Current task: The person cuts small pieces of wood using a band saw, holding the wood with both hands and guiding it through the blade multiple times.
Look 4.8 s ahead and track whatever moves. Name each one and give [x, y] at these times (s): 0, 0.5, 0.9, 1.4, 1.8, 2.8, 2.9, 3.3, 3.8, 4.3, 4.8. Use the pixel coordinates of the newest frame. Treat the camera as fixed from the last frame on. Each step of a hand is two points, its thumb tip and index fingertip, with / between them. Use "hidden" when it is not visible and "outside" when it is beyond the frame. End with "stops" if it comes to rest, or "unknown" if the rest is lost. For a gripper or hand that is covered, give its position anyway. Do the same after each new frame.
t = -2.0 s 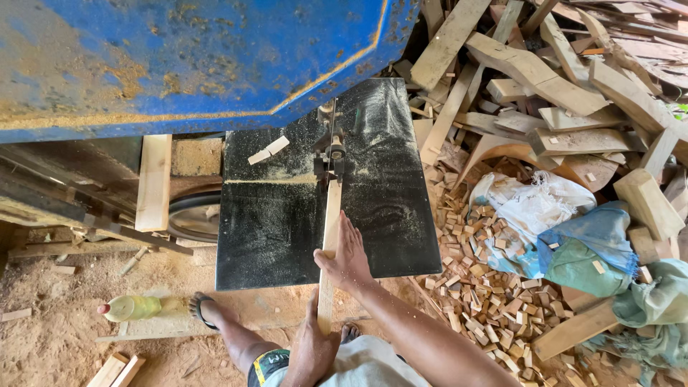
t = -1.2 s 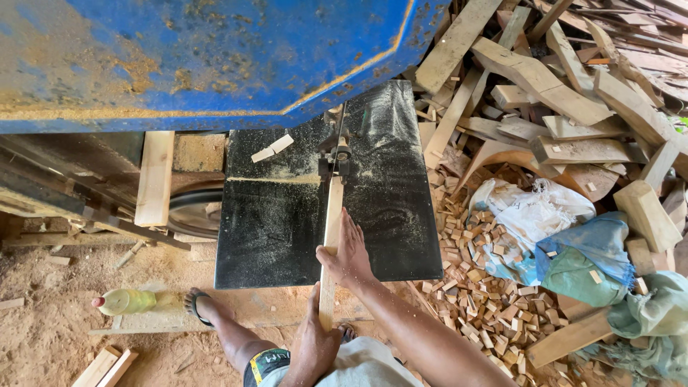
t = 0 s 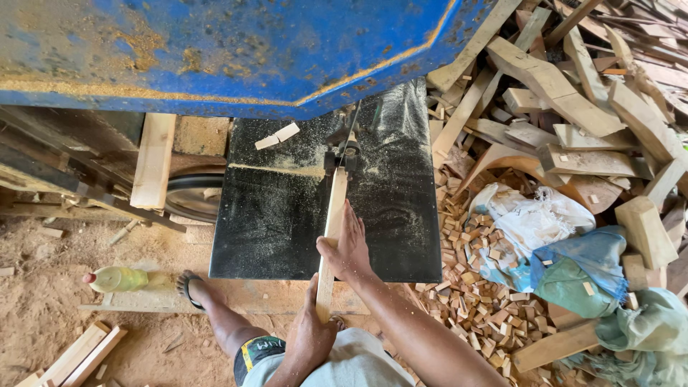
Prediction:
pale wooden batten: [331, 242] [330, 241] [329, 240] [330, 239] [313, 289] [251, 200] [254, 196] [252, 167] [256, 154] stops
left hand: [334, 321]/[311, 271] [332, 323]/[307, 271] [327, 323]/[307, 270] [326, 318]/[308, 264] [284, 353]/[274, 313] [272, 204]/[286, 192] [277, 203]/[291, 185] [285, 184]/[288, 168] [291, 175]/[292, 159] stops
right hand: [322, 237]/[352, 201] [321, 236]/[349, 199] [321, 235]/[349, 198] [321, 231]/[350, 194] [322, 285]/[318, 264] [390, 243]/[405, 224] [392, 241]/[406, 221] stops

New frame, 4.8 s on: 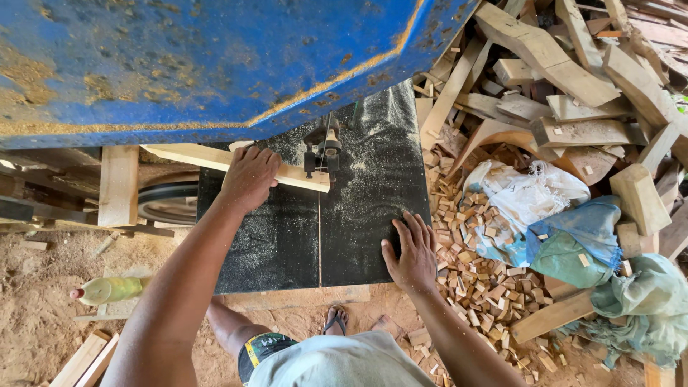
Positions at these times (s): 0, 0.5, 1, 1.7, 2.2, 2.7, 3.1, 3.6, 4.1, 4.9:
pale wooden batten: [235, 164] [236, 162] [238, 161] [245, 253] [340, 277] [395, 253] [396, 236] [400, 216] [401, 213] [397, 204]
left hand: [274, 180]/[273, 162] [273, 179]/[273, 160] [274, 177]/[273, 159] [266, 269]/[285, 242] [358, 284]/[332, 260] [299, 241]/[295, 226] [311, 209]/[307, 199] [313, 193]/[311, 186] stops
right hand: [386, 241]/[398, 219] [386, 240]/[398, 218] [386, 239]/[399, 217] [388, 244]/[400, 221] [337, 353]/[378, 276] [373, 256]/[370, 220] [363, 234]/[364, 206] [366, 216]/[365, 187] [367, 214]/[365, 185] [365, 206]/[363, 179]

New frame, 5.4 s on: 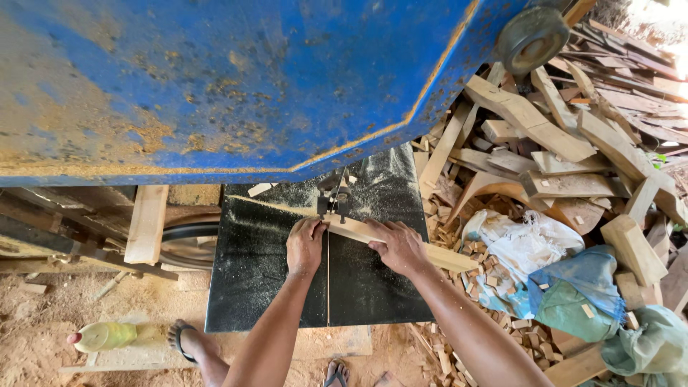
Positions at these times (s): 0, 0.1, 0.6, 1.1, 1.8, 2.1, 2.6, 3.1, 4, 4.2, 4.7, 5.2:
pale wooden batten: [398, 242] [400, 246] [396, 312] [392, 245] [452, 329] [352, 350] hidden hidden hidden hidden hidden hidden
pale wooden batten: [147, 224] [147, 224] [147, 224] [147, 224] [147, 224] [147, 224] [147, 224] [147, 224] [153, 226] [170, 303] [283, 352] [387, 293]
left hand: [321, 225]/[319, 220] [321, 226]/[318, 220] [304, 293]/[298, 297] outside/[371, 377] outside/[343, 351] [356, 376]/[350, 336] [193, 380]/[187, 378] outside [183, 264]/[164, 255] outside/[183, 351] outside [293, 305]/[284, 280]
right hand: [370, 244]/[367, 220] [370, 244]/[367, 218] [369, 318]/[362, 288] [372, 230]/[382, 205] [450, 308]/[462, 295] [354, 375]/[362, 321] unknown

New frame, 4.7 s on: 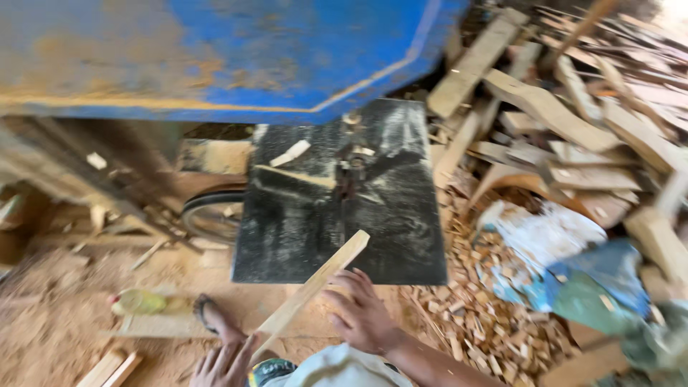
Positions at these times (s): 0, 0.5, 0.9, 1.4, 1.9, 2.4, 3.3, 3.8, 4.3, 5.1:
pale wooden batten: [306, 292] [401, 244] [418, 234] [419, 203] [419, 202] [418, 199] [418, 193] [418, 189] [416, 187] [422, 203]
left hand: [251, 366]/[251, 332] [313, 261]/[304, 238] [333, 226]/[332, 224] [340, 200]/[338, 199] [341, 198]/[339, 196] [342, 195]/[340, 194] [341, 192]/[340, 191] [341, 191]/[339, 190] [342, 187]/[338, 189] [247, 262]/[245, 259]
right hand: [330, 313]/[324, 290] [374, 252]/[373, 234] [371, 233]/[374, 214] [375, 207]/[378, 188] [376, 205]/[379, 187] [376, 203]/[379, 186] [376, 198]/[378, 182] [374, 195]/[377, 179] [375, 192]/[378, 177] [422, 213]/[420, 189]

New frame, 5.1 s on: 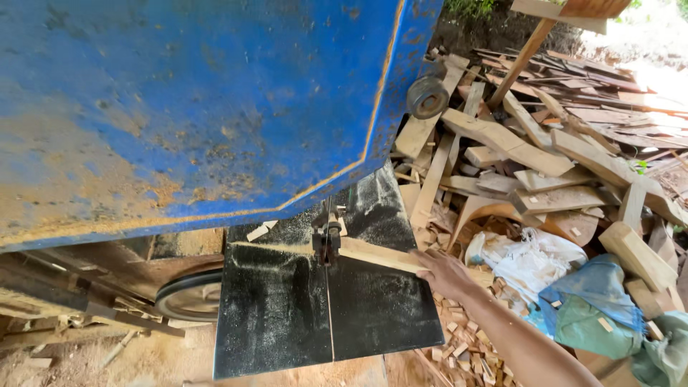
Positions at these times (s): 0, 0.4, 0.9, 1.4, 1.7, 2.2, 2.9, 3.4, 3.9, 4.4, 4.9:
pale wooden batten: [411, 263] [410, 218] [453, 285] [402, 299] [412, 292] [406, 269] [406, 259] [404, 258] [401, 252] stops
left hand: [231, 348]/[229, 344] [294, 337]/[293, 333] outside/[423, 378] [344, 343]/[337, 323] [337, 317]/[328, 302] [326, 279]/[325, 277] [328, 268]/[327, 266] [330, 266]/[328, 265] [328, 263]/[327, 262] stops
right hand: [413, 271]/[407, 246] [405, 222]/[411, 222] [455, 296]/[479, 274] [387, 316]/[393, 295] [371, 308]/[371, 286] [361, 279]/[362, 258] [361, 268]/[362, 249] [362, 266]/[363, 247] [361, 263]/[361, 244] stops

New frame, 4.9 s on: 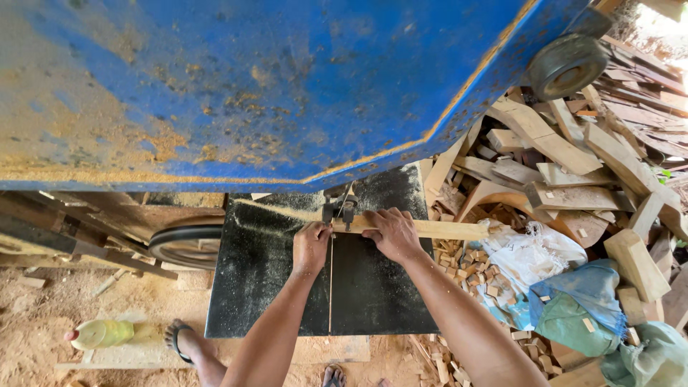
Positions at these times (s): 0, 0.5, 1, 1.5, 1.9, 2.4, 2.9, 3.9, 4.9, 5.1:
pale wooden batten: [410, 228] [411, 229] [427, 235] [412, 323] [415, 323] [317, 335] [315, 318] [322, 301] [332, 297] [333, 296]
left hand: [330, 228]/[327, 227] [321, 219]/[324, 219] [269, 317]/[265, 306] outside/[377, 379] outside/[365, 373] outside/[291, 366] outside/[296, 353] outside/[302, 338] outside/[314, 335] outside/[314, 334]
right hand: [364, 232]/[366, 213] [365, 230]/[368, 212] [424, 254]/[427, 219] [402, 306]/[418, 264] [408, 312]/[439, 275] [315, 325]/[352, 285] [306, 306]/[336, 264] [313, 291]/[341, 250] [325, 291]/[347, 247] [325, 290]/[347, 247]

